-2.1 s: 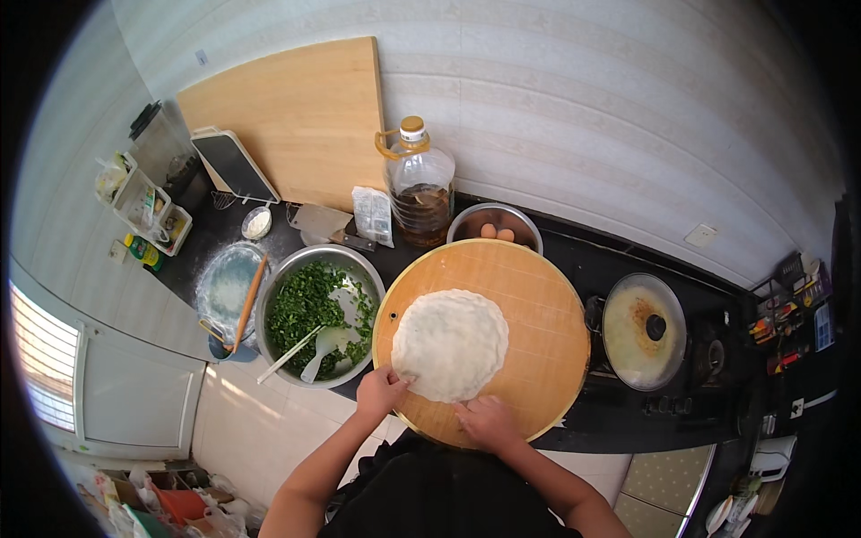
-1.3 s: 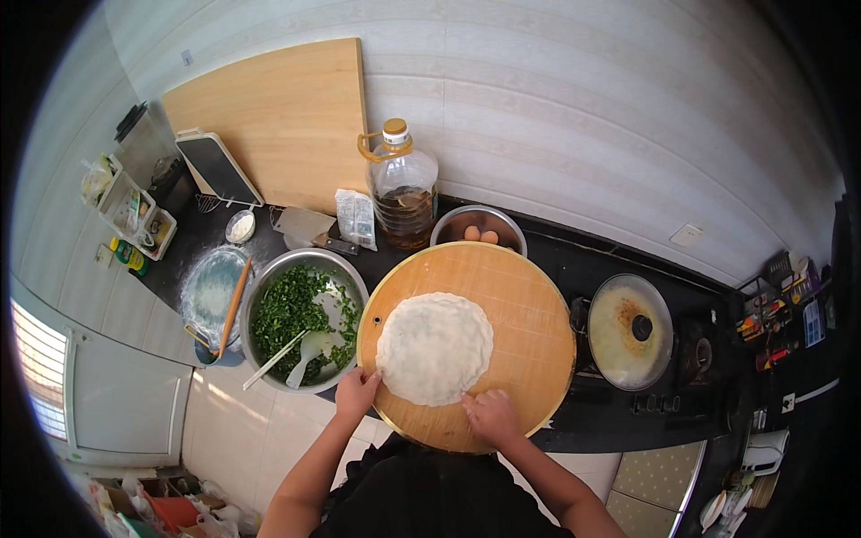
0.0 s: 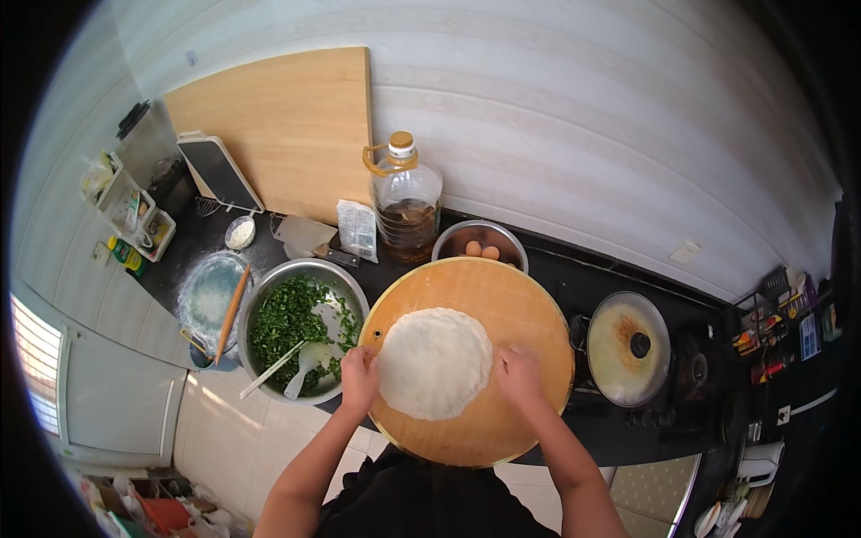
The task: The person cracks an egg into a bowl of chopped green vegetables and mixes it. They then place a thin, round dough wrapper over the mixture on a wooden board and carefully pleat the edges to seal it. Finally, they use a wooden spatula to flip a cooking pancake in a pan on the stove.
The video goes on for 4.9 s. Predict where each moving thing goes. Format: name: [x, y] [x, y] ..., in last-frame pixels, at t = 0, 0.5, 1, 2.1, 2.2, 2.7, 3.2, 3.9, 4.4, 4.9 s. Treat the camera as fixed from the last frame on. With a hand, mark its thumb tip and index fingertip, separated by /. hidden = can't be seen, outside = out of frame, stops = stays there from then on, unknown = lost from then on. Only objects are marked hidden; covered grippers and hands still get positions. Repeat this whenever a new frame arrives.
left hand: [375, 362]/[371, 354] [398, 331]/[392, 326] [409, 331]/[403, 328] [393, 341]/[387, 344] [393, 341]/[387, 344] [393, 355]/[386, 361] [393, 372]/[387, 378] [412, 394]/[411, 396] [415, 392]/[421, 393] [407, 394]/[413, 396]
right hand: [501, 360]/[495, 351] [451, 312]/[451, 309] [422, 320]/[421, 314] [463, 319]/[467, 318] [464, 319]/[469, 320] [485, 332]/[488, 340] [486, 354]/[487, 359] [471, 380]/[471, 385] [466, 387]/[463, 385] [471, 397]/[471, 390]

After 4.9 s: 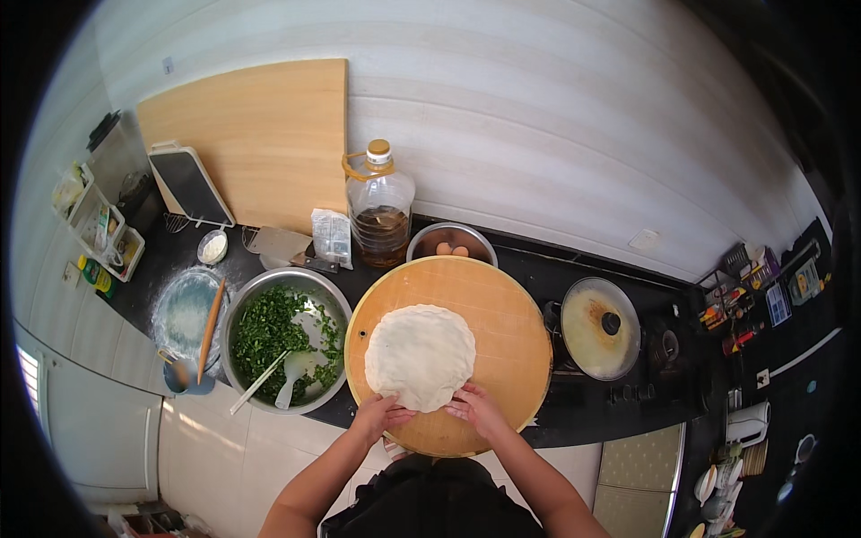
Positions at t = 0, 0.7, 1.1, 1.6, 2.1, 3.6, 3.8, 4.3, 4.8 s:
black electric griddle lid: hidden [706, 384] [706, 384] [706, 384] [706, 384] [733, 376] [735, 377] [751, 378] [751, 378]
left hand: [396, 393]/[401, 396] [475, 393]/[468, 388] [620, 415]/[621, 403] [665, 406]/[665, 394] [702, 397]/[707, 372] [700, 387]/[703, 358] [700, 387]/[703, 359] [700, 384]/[709, 356] [703, 388]/[712, 361]
right hand: [458, 391]/[456, 384] [586, 441]/[583, 433] [641, 500]/[639, 496] [670, 494]/[668, 491] [698, 441]/[696, 438] [763, 368]/[760, 373] [764, 370]/[761, 375] [722, 471]/[725, 467] [690, 498]/[694, 497]

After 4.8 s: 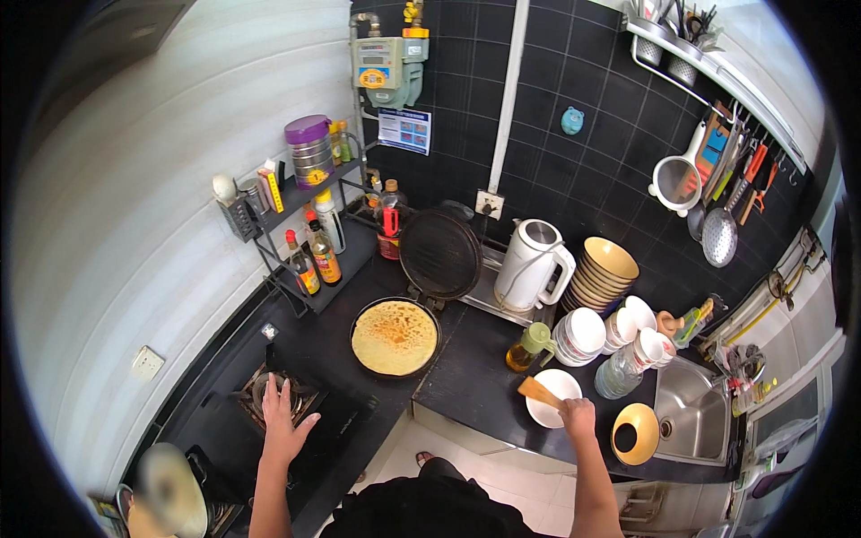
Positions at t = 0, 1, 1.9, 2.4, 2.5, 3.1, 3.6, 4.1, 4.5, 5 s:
golden cooked pancake: [394, 338] [394, 338] [394, 336] [396, 336] [396, 334] [397, 331] [344, 357] [252, 421] [211, 448] [185, 487]
wooden spatula: [545, 395] [446, 343] [445, 366] [436, 368] [432, 365] [438, 360] [401, 385] [310, 449] [261, 469] [220, 496]
glass pot lid with black knob: [171, 492] [171, 492] [171, 492] [171, 492] [171, 492] [171, 492] [171, 492] [181, 488] [147, 488] [127, 516]
left hand: [316, 418]/[287, 383] [297, 432]/[263, 403] [307, 425]/[272, 398] [304, 431]/[269, 404] [304, 430]/[269, 403] [303, 436]/[275, 420] [211, 475]/[203, 473] [185, 486]/[171, 483] [146, 485]/[138, 486] [125, 515]/[118, 515]
right hand: [560, 415]/[564, 407] [456, 348]/[461, 344] [457, 372]/[455, 375] [444, 377]/[441, 379] [437, 370]/[433, 372] [444, 363]/[439, 366] [414, 384]/[412, 388] [323, 448]/[319, 449] [272, 471]/[275, 476] [223, 498]/[222, 500]

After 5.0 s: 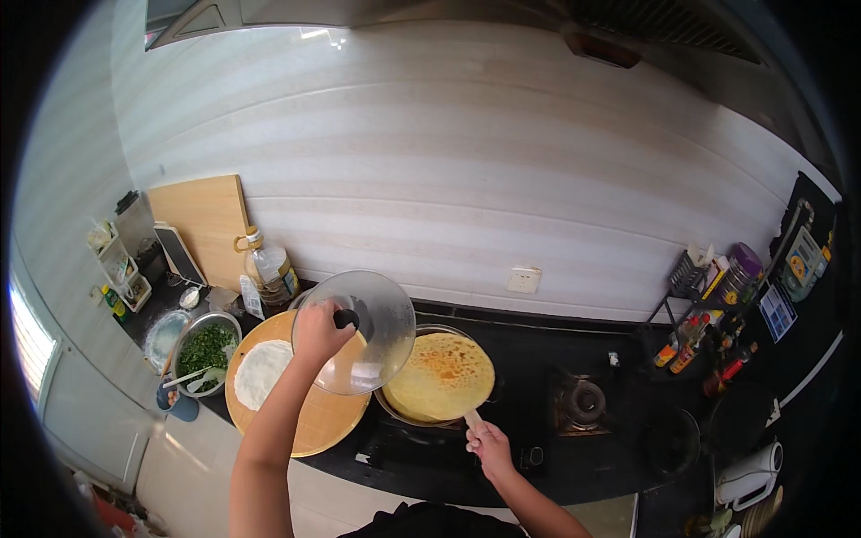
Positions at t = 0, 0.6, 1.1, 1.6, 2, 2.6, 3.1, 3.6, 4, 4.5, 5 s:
wooden spatula: [472, 418] [478, 429] [579, 437] [593, 438] [615, 458] [666, 537] outside outside outside outside hidden
glass pot lid with black knob: [354, 331] [390, 349] [429, 368] [431, 372] [426, 370] [440, 375] stops
oil dispenser with green top: [713, 522] [713, 522] [713, 522] [713, 522] [713, 522] [713, 522] [713, 522] [713, 522] [704, 521] [710, 495] [705, 477]
left hand: [349, 327]/[337, 316] [391, 344]/[380, 330] [433, 366]/[422, 352] [434, 373]/[423, 361] [422, 365]/[415, 348] [566, 429]/[575, 406] [629, 481]/[643, 461] [625, 475]/[637, 454] [619, 466]/[626, 444] [620, 469]/[626, 448] unknown
right hand: [478, 424]/[471, 422] [500, 441]/[494, 446] [591, 468]/[579, 467] [599, 474]/[589, 469] [610, 495]/[603, 490] outside outside outside [707, 530]/[693, 533] [718, 485]/[705, 496] [712, 463]/[700, 476]

